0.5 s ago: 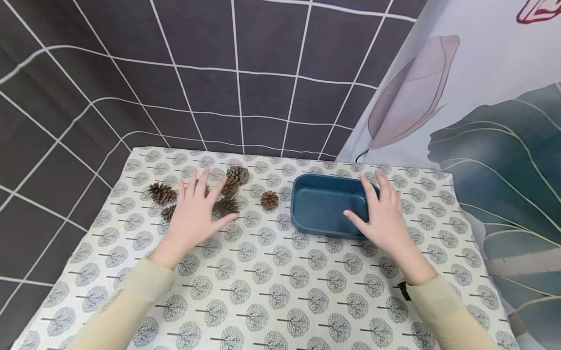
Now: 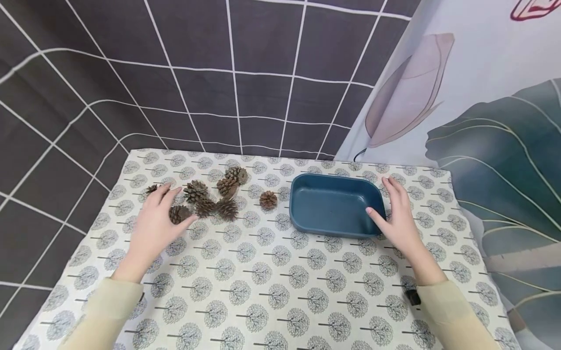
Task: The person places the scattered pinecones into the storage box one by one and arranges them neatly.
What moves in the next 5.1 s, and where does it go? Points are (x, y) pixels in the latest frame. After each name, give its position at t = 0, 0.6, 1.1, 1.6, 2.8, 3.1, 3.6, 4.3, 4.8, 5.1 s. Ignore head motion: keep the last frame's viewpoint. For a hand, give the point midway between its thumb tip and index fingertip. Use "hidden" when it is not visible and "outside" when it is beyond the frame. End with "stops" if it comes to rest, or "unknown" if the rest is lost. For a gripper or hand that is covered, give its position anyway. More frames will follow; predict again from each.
brown oval pinecone: (180, 214) (180, 214) (177, 214) (179, 210) (186, 203) (198, 194) (238, 189) (296, 193) (304, 207) (303, 213)
left hand: (190, 202) (172, 212) (173, 214) (170, 218) (178, 204) (192, 196) (234, 187) (298, 189) (311, 204) (311, 213)
right hand: (380, 193) (388, 196) (385, 202) stops

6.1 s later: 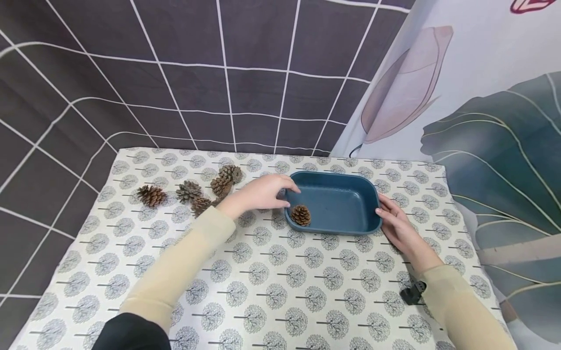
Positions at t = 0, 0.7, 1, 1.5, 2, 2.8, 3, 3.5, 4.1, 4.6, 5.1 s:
small round pinecone: (264, 199) (264, 199) (264, 198) (264, 198) (263, 197) (286, 180) (296, 182) (317, 195) (324, 208) (320, 215) (318, 218)
left hand: (298, 199) (271, 193) (269, 195) (269, 196) (268, 194) (289, 177) (300, 179) (322, 193) (329, 206) (327, 214) (325, 219)

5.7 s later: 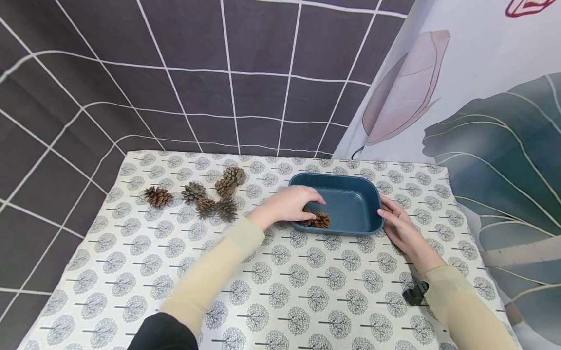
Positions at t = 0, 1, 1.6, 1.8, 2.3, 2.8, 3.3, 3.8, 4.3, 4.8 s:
reddish-brown elongated pinecone: (159, 197) (159, 197) (159, 197) (159, 197) (159, 197) (160, 199) (159, 199) (162, 187) (195, 177) (230, 178)
left hand: (325, 211) (251, 184) (188, 179) (173, 177) (160, 182) (157, 187) (156, 192) (159, 181) (195, 173) (232, 174)

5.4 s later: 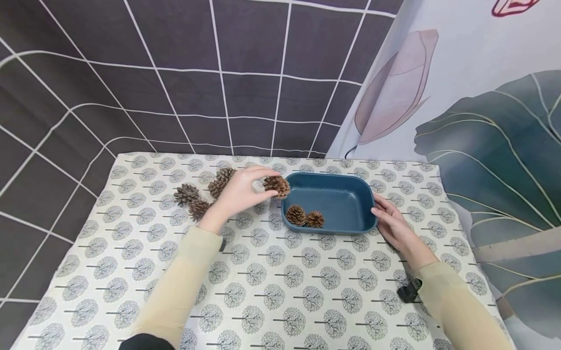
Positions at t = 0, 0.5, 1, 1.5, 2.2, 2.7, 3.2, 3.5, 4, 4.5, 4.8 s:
reddish-brown elongated pinecone: (276, 187) (310, 196) (330, 203) (334, 214) (337, 214) (335, 215) (334, 216) stops
left hand: (281, 183) (318, 194) (338, 201) (345, 215) (348, 215) (345, 216) (345, 219) (345, 216) (328, 201) (293, 186) (266, 182)

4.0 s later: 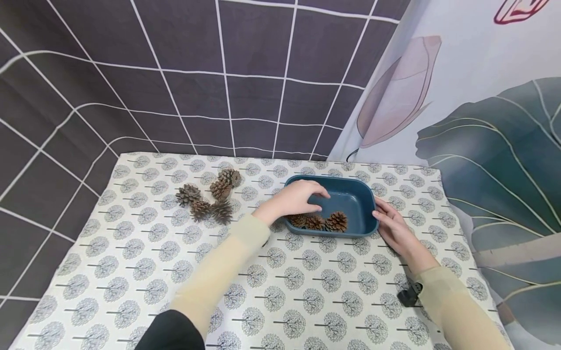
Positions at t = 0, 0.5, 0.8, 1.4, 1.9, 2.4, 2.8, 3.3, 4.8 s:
gray-brown open pinecone: (188, 195) (188, 195) (188, 195) (188, 195) (188, 195) (188, 192) (189, 184) (189, 183) (194, 172)
left hand: (329, 203) (294, 188) (268, 183) (218, 181) (194, 186) (183, 191) (182, 187) (187, 183) (195, 171)

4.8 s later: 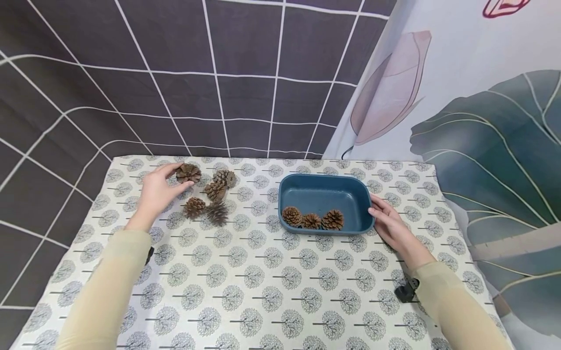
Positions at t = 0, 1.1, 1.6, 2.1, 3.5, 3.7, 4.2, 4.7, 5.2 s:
gray-brown open pinecone: (188, 174) (267, 170) (307, 180) (338, 188) (354, 213) (355, 215) (354, 218) stops
left hand: (189, 172) (270, 167) (312, 178) (345, 187) (363, 214) (363, 218) (361, 221) (361, 219) (353, 208)

